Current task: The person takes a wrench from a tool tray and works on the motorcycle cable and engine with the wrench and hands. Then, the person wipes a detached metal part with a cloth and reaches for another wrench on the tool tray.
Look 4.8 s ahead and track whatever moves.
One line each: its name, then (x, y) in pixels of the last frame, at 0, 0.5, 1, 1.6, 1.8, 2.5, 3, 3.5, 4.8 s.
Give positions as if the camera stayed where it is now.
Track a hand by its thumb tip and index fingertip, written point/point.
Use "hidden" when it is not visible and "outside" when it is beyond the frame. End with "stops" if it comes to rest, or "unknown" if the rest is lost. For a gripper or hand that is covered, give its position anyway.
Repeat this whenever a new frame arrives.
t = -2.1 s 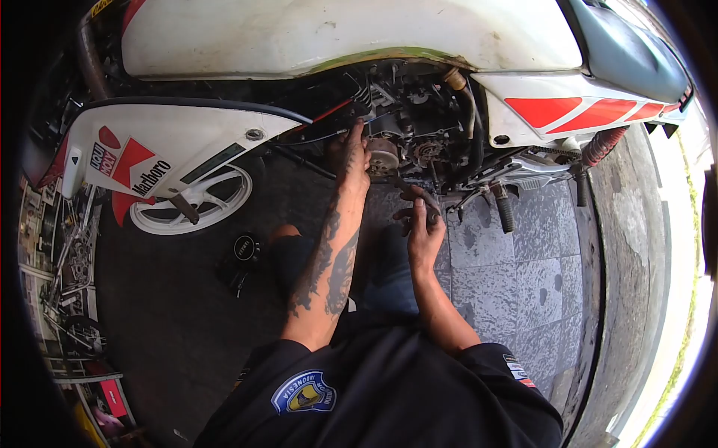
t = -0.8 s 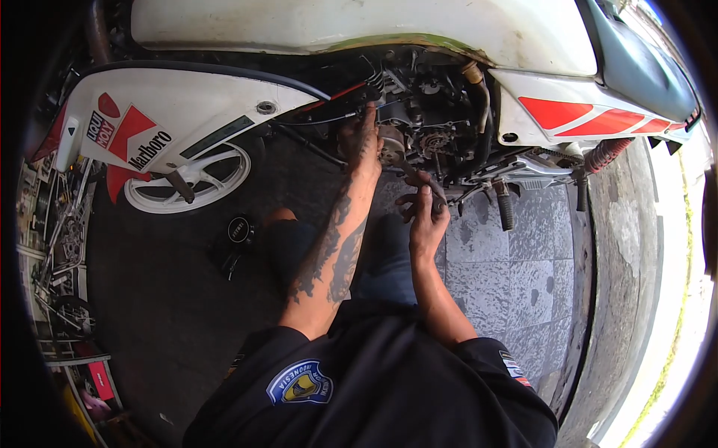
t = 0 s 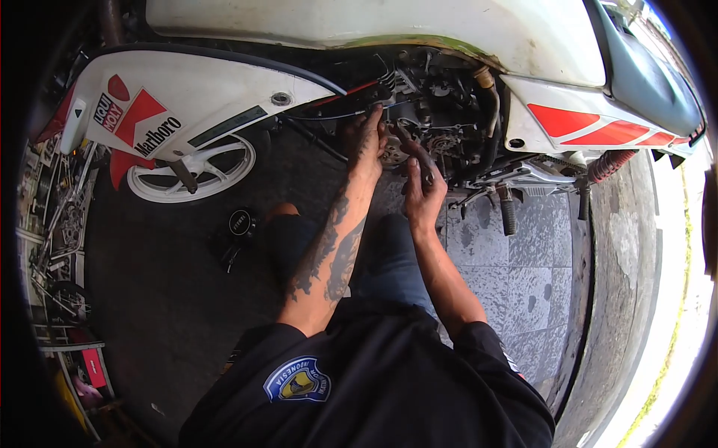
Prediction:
metal open-end wrench: (414, 151) (394, 141) (400, 110) (394, 130) (393, 132) (397, 129) (395, 102) (395, 129) (395, 132)
left hand: (380, 107)/(380, 116) (362, 117)/(374, 117) (363, 116)/(370, 119) (363, 115)/(375, 116) (362, 116)/(375, 118) (364, 114)/(372, 119) (365, 115)/(374, 118) (361, 114)/(374, 117) (366, 117)/(368, 124)
right hand: (414, 160)/(414, 147) (395, 150)/(395, 136) (405, 108)/(403, 109) (402, 139)/(398, 128) (399, 138)/(395, 127) (404, 135)/(400, 128) (398, 105)/(396, 103) (399, 135)/(395, 126) (397, 137)/(391, 129)

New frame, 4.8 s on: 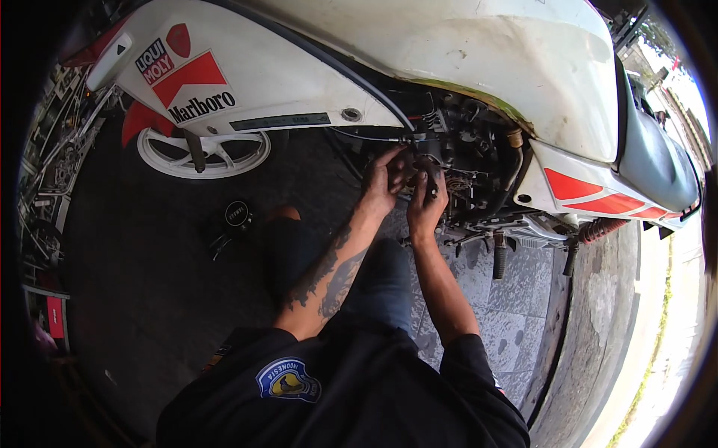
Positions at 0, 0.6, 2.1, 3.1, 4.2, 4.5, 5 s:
metal open-end wrench: (423, 167) (438, 151) (404, 169) (426, 155) (440, 158) (420, 171) (412, 171)
right hand: (424, 172)/(421, 163) (443, 153)/(436, 151) (401, 180)/(401, 168) (428, 164)/(424, 157) (443, 160)/(433, 163) (422, 181)/(419, 169) (409, 181)/(410, 169)

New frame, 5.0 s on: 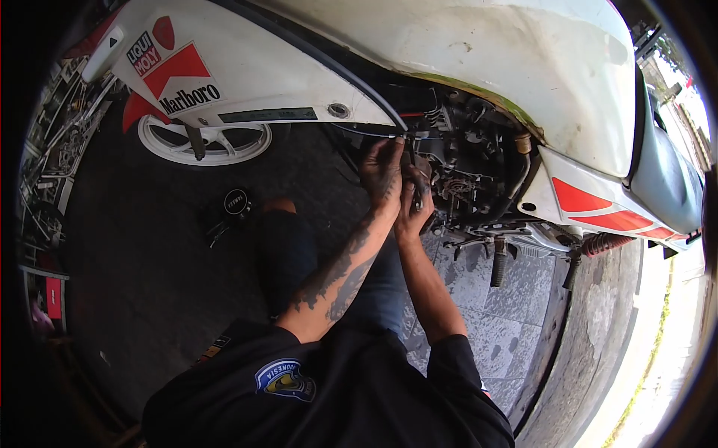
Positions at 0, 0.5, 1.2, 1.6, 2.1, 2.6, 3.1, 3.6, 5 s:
metal open-end wrench: (414, 171) (427, 144) (423, 173) (420, 168) (431, 133) (431, 174) (418, 169) (429, 155) (439, 182)
left hand: (400, 142)/(397, 141) (397, 143)/(397, 142) (399, 141)/(397, 141) (399, 141)/(397, 142) (399, 145)/(396, 141) (399, 141)/(397, 141) (399, 141)/(397, 140) (399, 141)/(397, 139) (379, 132)/(386, 146)
right hand: (410, 181)/(412, 169) (430, 152)/(428, 147) (421, 184)/(421, 171) (418, 175)/(420, 163) (434, 135)/(433, 134) (428, 179)/(426, 167) (418, 179)/(417, 167) (429, 159)/(427, 151) (438, 180)/(428, 173)

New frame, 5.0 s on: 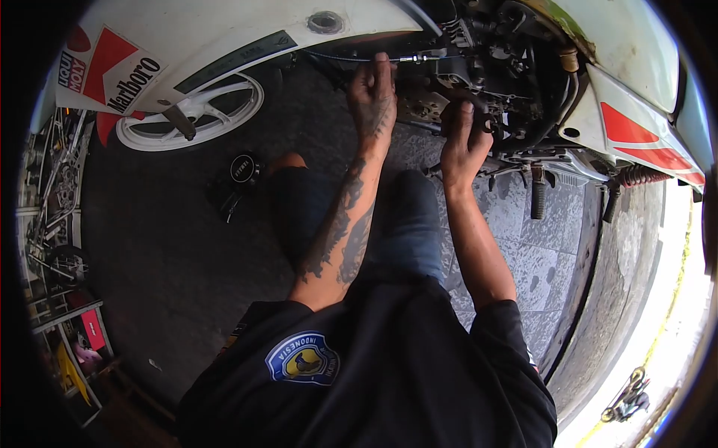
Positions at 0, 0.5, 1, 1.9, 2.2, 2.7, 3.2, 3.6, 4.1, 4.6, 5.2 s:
metal open-end wrench: (469, 106) (459, 79) (443, 95) (419, 99) (419, 96) (411, 88) (421, 120) (459, 118) (443, 110) (435, 90) (435, 86)
left hand: (384, 55)/(395, 71) (376, 58)/(393, 73) (376, 58)/(393, 71) (376, 57)/(392, 68) (374, 54)/(392, 65) (402, 68)/(408, 81) (412, 59)/(418, 71) (396, 60)/(399, 70) (394, 57)/(395, 70) (404, 60)/(405, 65) (406, 63)/(413, 71)
right hand: (467, 104)/(454, 96) (453, 84)/(448, 80) (434, 97)/(431, 86) (414, 110)/(419, 92) (414, 110)/(421, 91) (401, 110)/(421, 81) (413, 142)/(431, 111) (448, 135)/(447, 119) (442, 125)/(435, 116) (439, 115)/(443, 89) (443, 112)/(445, 79)

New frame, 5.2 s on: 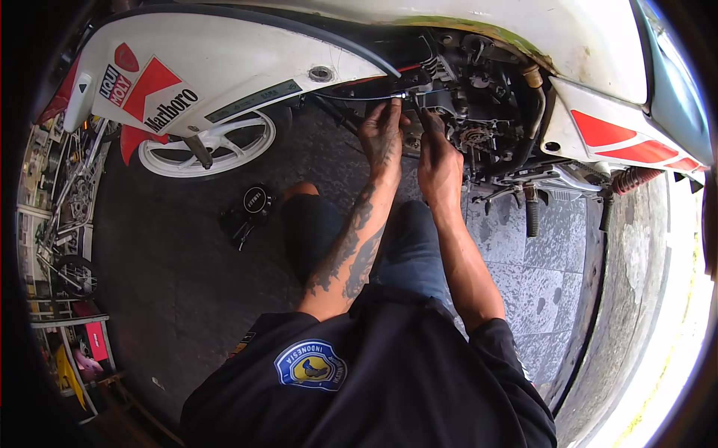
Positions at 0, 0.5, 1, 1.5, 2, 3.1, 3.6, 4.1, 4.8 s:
metal open-end wrench: (422, 119) (419, 116) (426, 103) (492, 157) hidden (435, 122) (431, 115) (440, 91) (427, 126)
left hand: (398, 100)/(404, 107) (409, 106)/(416, 109) (409, 100)/(411, 107) (416, 94)/(411, 104) (413, 93)/(413, 100) (396, 110)/(407, 101) stops
right hand: (430, 140)/(430, 112) (430, 137)/(425, 110) (421, 119)/(421, 96) (487, 149)/(469, 156) (478, 185)/(462, 192) (442, 131)/(437, 118) (435, 120)/(431, 112) (448, 90)/(446, 91) (430, 137)/(421, 128)

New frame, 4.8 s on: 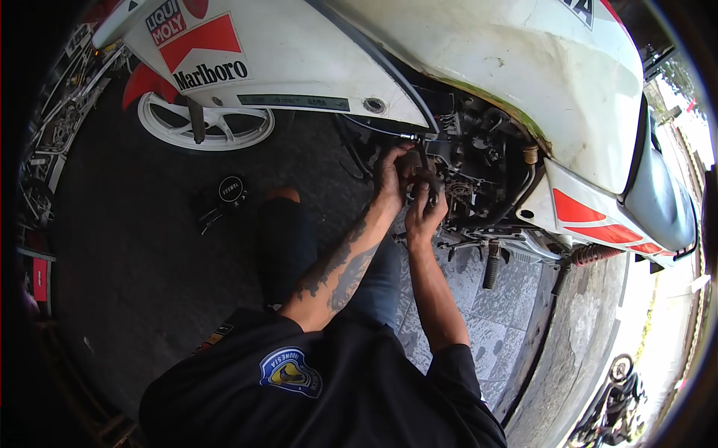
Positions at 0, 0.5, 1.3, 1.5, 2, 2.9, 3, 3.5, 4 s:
metal open-end wrench: (427, 171) (447, 139) (422, 173) (424, 172) (448, 138) (421, 175) (420, 173) (419, 168) (426, 176)
left hand: (402, 149)/(408, 145) (403, 150)/(413, 146) (404, 149)/(412, 145) (402, 151)/(411, 146) (387, 180)/(400, 172) (423, 157)/(425, 168) (423, 156)/(425, 166) (419, 150)/(419, 151) (415, 144)/(406, 159)
right hand: (427, 181)/(421, 172) (453, 140)/(448, 139) (417, 184)/(422, 166) (419, 181)/(422, 164) (449, 140)/(444, 147) (407, 203)/(423, 178) (413, 195)/(424, 175) (412, 189)/(423, 169) (420, 195)/(438, 166)

